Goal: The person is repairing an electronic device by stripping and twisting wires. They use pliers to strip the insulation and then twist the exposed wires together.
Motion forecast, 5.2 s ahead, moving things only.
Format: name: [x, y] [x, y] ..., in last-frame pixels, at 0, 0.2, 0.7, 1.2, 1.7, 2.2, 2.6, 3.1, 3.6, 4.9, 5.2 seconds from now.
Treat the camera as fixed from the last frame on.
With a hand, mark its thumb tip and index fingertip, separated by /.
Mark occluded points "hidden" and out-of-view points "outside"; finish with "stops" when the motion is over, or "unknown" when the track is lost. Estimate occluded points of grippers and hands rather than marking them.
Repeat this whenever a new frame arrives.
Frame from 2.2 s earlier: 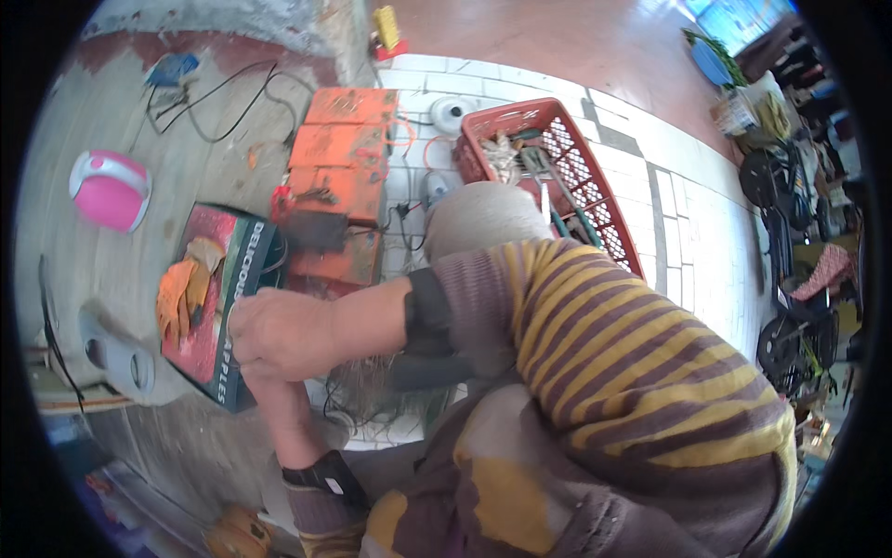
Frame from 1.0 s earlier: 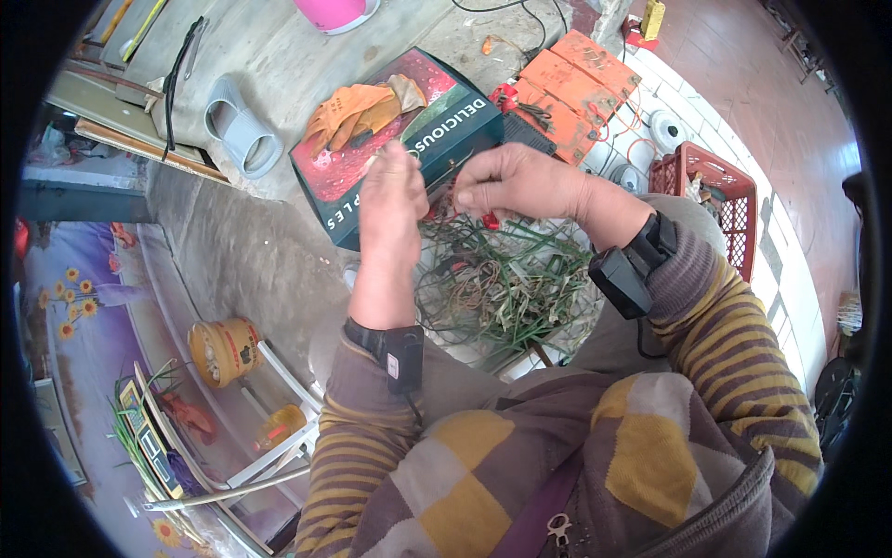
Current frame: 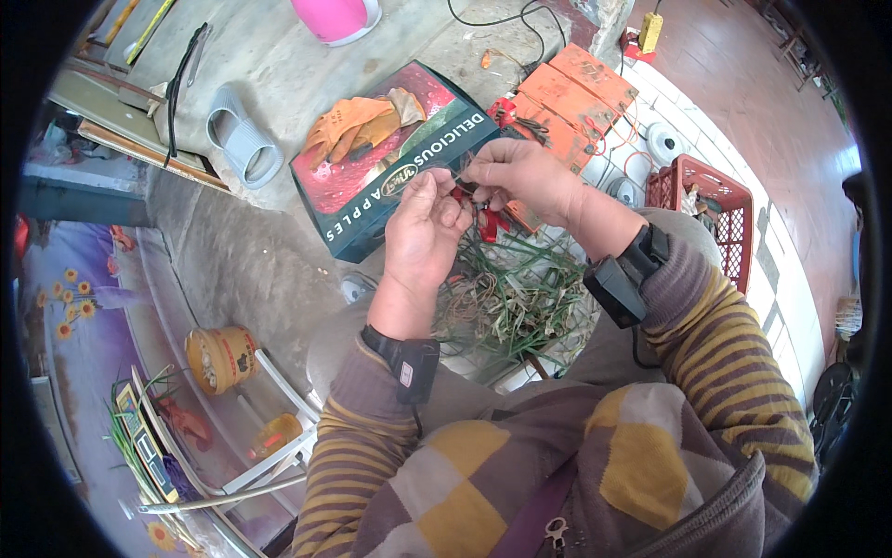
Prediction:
small bundle of thin copper wire: [461, 184] [453, 180] [410, 174] [459, 203] [470, 193] [463, 182] [456, 188] [459, 163] hidden [461, 181] [460, 185]
left hand: [425, 176]/[442, 175] [418, 176]/[436, 173] [392, 169]/[407, 176] [458, 220]/[471, 207] [466, 208]/[478, 208] [437, 182]/[450, 170] [431, 181]/[440, 165] [449, 192]/[451, 174] [480, 216]/[473, 182] [450, 181]/[462, 173] [469, 199]/[475, 199]
right hand: [472, 172]/[471, 178] [467, 196]/[468, 204] [447, 229]/[446, 245] [468, 204]/[465, 199] [478, 178]/[485, 186] [464, 199]/[465, 201] [447, 218]/[453, 196] [468, 176]/[464, 189] [475, 204]/[479, 209] [471, 193]/[464, 194] [465, 191]/[467, 193]

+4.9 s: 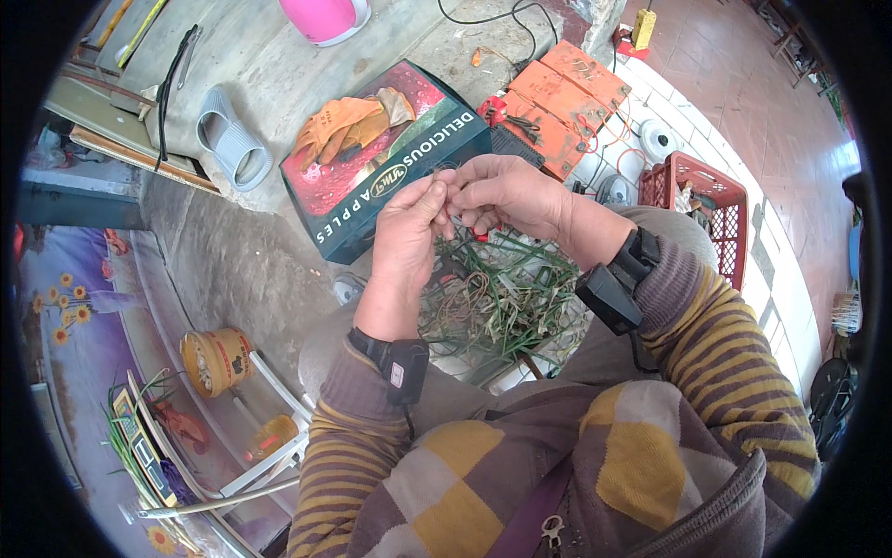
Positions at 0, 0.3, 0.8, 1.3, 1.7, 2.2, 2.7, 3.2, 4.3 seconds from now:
small bundle of thin copper wire: [449, 181] [448, 186] [453, 188] [453, 194] [438, 185] [412, 172] [406, 172] [400, 172] [480, 209]
left hand: [438, 181]/[450, 173] [458, 200]/[464, 199] [438, 190]/[433, 172] [464, 209]/[466, 212] [427, 191]/[438, 203] [396, 177]/[414, 186] [388, 182]/[399, 182] [387, 177]/[398, 187] [487, 222]/[495, 233]
right hand: [459, 194]/[452, 195] [453, 192]/[455, 194] [459, 177]/[461, 178] [457, 193]/[456, 196] [462, 207]/[460, 193] [460, 209]/[463, 189] [465, 270]/[470, 263] [468, 268]/[483, 278] [466, 173]/[471, 186]

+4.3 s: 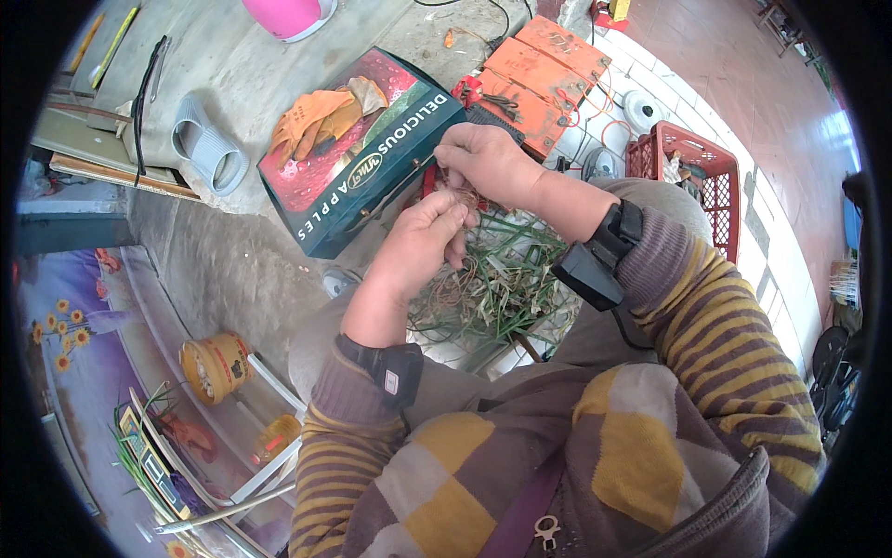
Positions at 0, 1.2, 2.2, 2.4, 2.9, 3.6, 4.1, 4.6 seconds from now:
small bundle of thin copper wire: [457, 193] hidden [452, 197] [474, 188] [479, 191] [444, 201] [413, 206] [374, 213]
black-handled scissors: hidden hidden [690, 199] [690, 199] [684, 197] [675, 205] [698, 219] [733, 102]
left hand: [464, 205]/[474, 216] [357, 176]/[369, 178] [447, 201]/[453, 208] [471, 191]/[472, 199] [480, 200]/[479, 207] [439, 210]/[448, 224] [436, 182]/[452, 194] [370, 222]/[390, 230]
right hand: [440, 157]/[446, 170] [439, 169]/[453, 163] [685, 213]/[685, 221] [677, 210]/[677, 215] [685, 203]/[685, 199] [681, 214]/[680, 208] [698, 218]/[698, 216] [729, 135]/[728, 105]

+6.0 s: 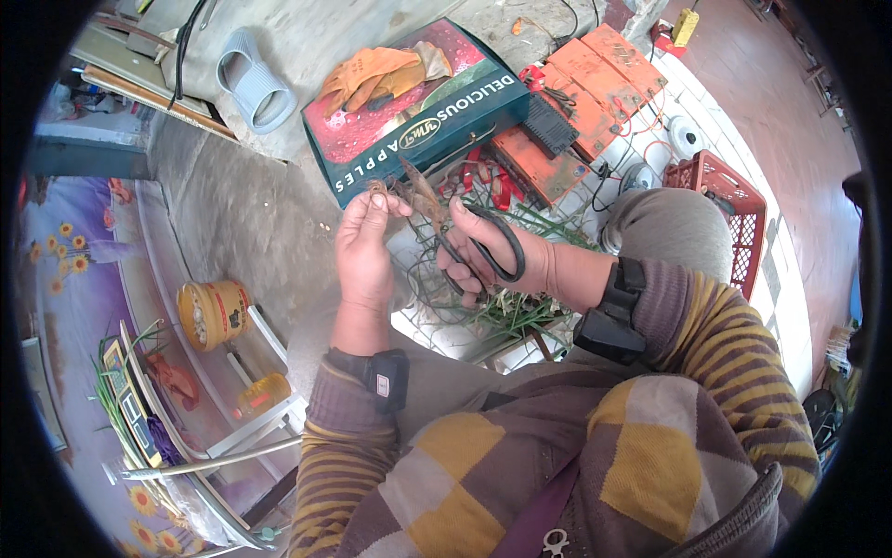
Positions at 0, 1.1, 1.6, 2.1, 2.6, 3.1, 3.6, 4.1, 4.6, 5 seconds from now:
small bundle of thin copper wire: [378, 188] [410, 178] [428, 162] [477, 162] [489, 191] hidden hidden hidden [759, 238] hidden
black-handled scissors: [454, 227] [506, 81] [481, 99] stops
left hand: [376, 196]/[394, 200] [411, 185]/[421, 195] [424, 173]/[445, 166] [477, 171]/[492, 164] [479, 189]/[487, 187] [468, 199]/[463, 205] [399, 183]/[401, 175] [495, 202]/[487, 162] [459, 233]/[457, 217] [459, 228]/[458, 218]
right hand: [456, 196]/[446, 265] [500, 104]/[523, 105] [439, 215]/[442, 204] [498, 192]/[500, 196] [492, 182]/[491, 189] [482, 215]/[480, 210] [406, 201]/[405, 201] [487, 141]/[476, 143] [760, 249]/[758, 252] [776, 289]/[776, 296]

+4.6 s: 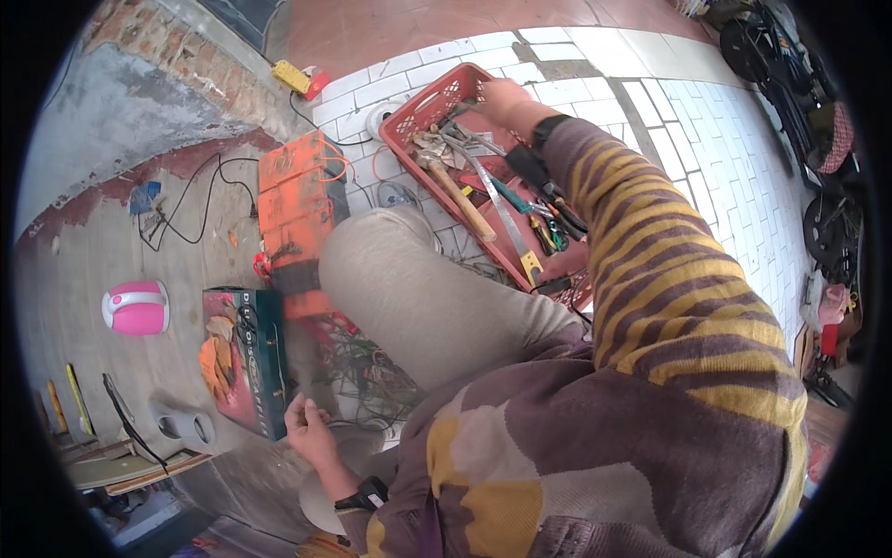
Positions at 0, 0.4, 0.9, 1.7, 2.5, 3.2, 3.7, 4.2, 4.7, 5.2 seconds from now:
black battery charger with cables: [295, 278] [295, 278] [295, 278] [290, 279] [191, 264] [203, 359] [200, 362] [201, 362] [204, 366] [207, 367]
left hand: [308, 402]/[301, 395] [310, 398]/[307, 392] [286, 392]/[286, 387] [278, 412]/[275, 407] [270, 382]/[271, 377] [227, 394]/[230, 375] [221, 406]/[224, 384] [227, 406]/[227, 386] [235, 398]/[230, 401] [238, 396]/[233, 404]
right hand: [481, 108]/[489, 107] [548, 88]/[560, 88] [307, 126]/[319, 120] [323, 285]/[305, 245] [208, 234]/[220, 235] [219, 294]/[235, 337] [220, 294]/[233, 338] [221, 291]/[232, 332] [221, 299]/[235, 338] [221, 303]/[236, 336]

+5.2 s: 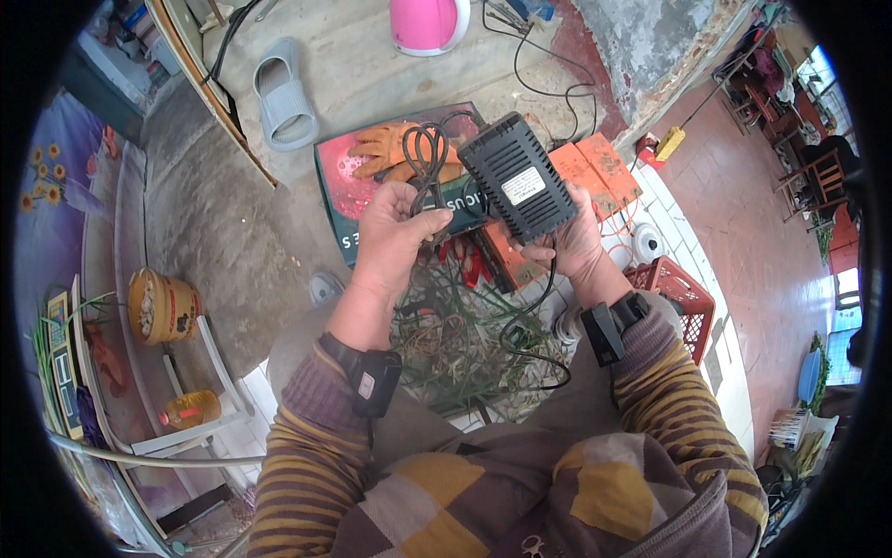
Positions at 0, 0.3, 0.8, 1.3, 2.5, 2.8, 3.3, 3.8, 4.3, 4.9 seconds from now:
black battery charger with cables: [519, 179] [516, 182] [501, 199] [510, 189] [581, 132] [617, 140] [644, 153] [635, 162] [616, 163] [594, 172]
left hand: [448, 214]/[424, 203] [438, 202]/[421, 195] [398, 182]/[402, 166] [374, 181]/[376, 161] [501, 272]/[510, 270] [502, 266]/[515, 277] [422, 220]/[435, 236] [417, 218]/[439, 221] [424, 214]/[443, 221] [422, 208]/[437, 218]
right hand: [570, 178]/[512, 190] [572, 197]/[522, 190] [556, 252]/[513, 184] [549, 245]/[536, 165] [612, 145]/[578, 145] [642, 146]/[612, 142] [658, 158]/[631, 158] [650, 161]/[616, 171] [634, 160]/[601, 176] [611, 165]/[591, 182]

